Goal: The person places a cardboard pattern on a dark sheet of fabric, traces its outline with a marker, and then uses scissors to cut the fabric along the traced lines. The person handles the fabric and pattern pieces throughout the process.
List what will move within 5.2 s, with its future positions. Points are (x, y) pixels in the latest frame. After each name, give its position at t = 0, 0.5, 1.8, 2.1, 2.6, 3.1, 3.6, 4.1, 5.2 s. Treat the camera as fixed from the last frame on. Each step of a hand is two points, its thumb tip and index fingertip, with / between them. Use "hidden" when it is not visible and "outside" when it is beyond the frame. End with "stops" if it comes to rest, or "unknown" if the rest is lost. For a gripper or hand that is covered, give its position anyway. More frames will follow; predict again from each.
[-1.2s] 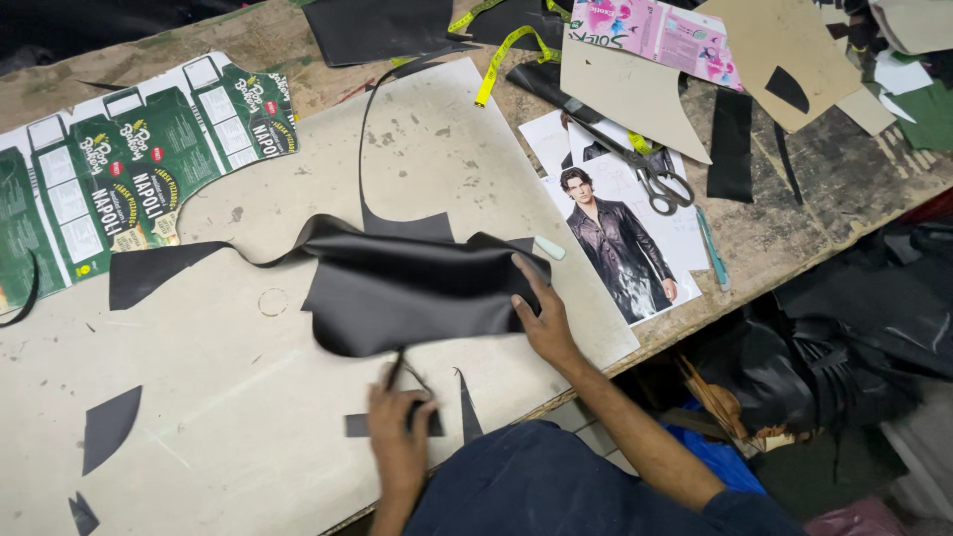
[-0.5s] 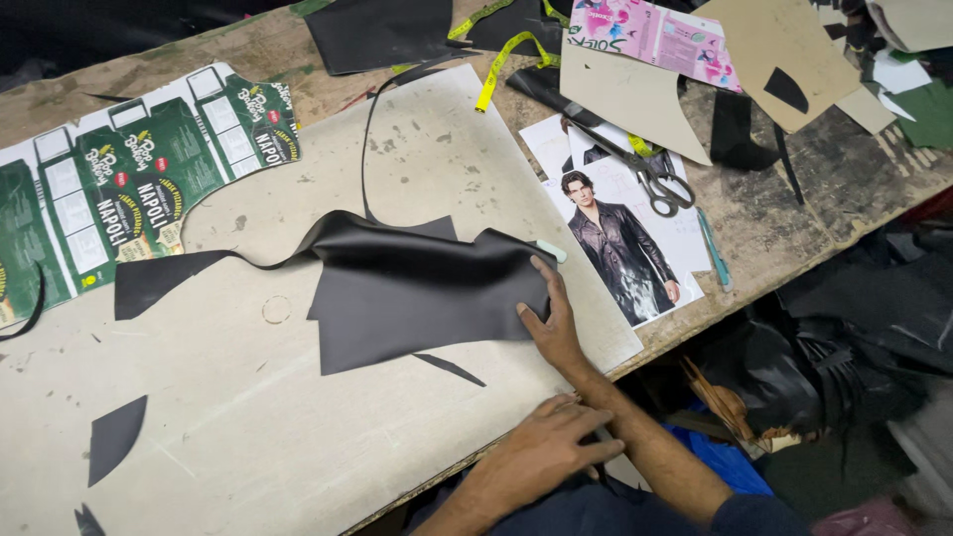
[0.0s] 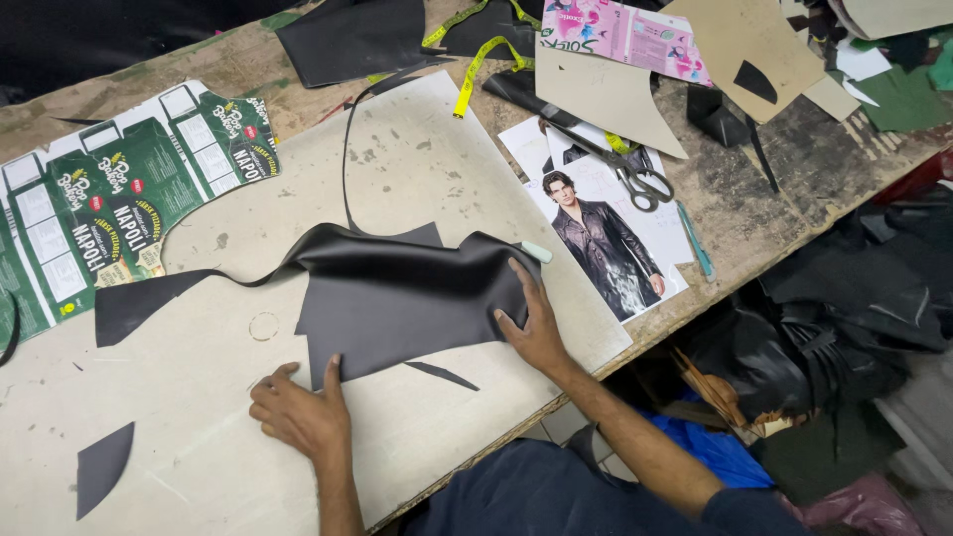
large black leather piece: (402, 298) (385, 325) (373, 332) (366, 347) (356, 400) (351, 407) (343, 397) (350, 362) (361, 348)
left hand: (334, 363)/(294, 373) (280, 388)/(271, 395) (310, 354)/(281, 364) (302, 358)/(267, 367) (304, 393)/(257, 418) (307, 393)/(252, 429) (294, 397)/(246, 428) (294, 382)/(249, 389) (292, 380)/(266, 388)
right hand: (496, 314)/(514, 260) (494, 336)/(501, 287) (731, 192)/(728, 173) (720, 180)/(687, 156) (734, 207)/(711, 186) (743, 219)/(717, 200) (735, 200)/(707, 179) (714, 176)/(687, 154) (707, 159)/(690, 135)

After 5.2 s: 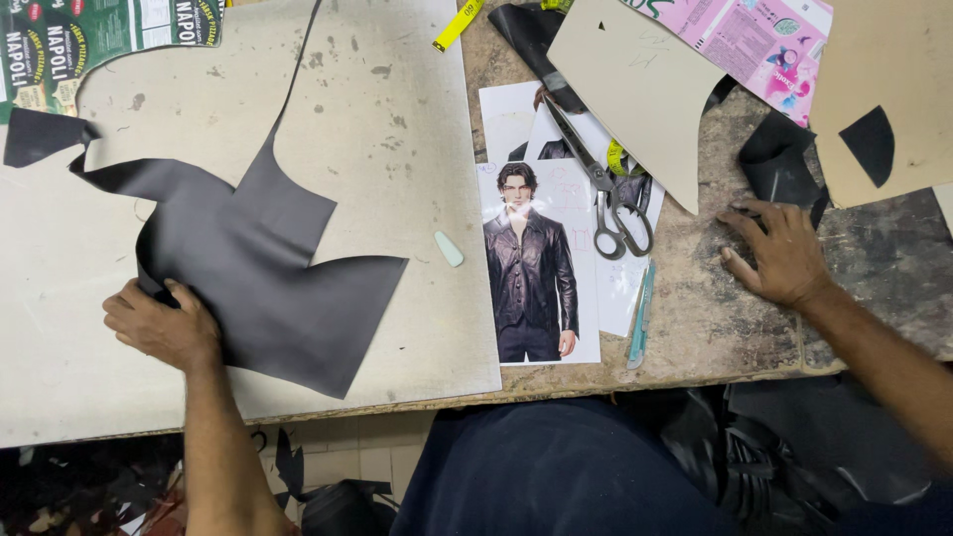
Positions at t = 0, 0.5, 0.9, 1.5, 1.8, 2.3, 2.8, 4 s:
right hand: (723, 256)/(727, 215) (726, 254)/(733, 212) (725, 249)/(735, 210) (726, 249)/(738, 210) (729, 247)/(741, 209) (730, 245)/(740, 206) (731, 240)/(743, 202) (743, 235)/(759, 196)

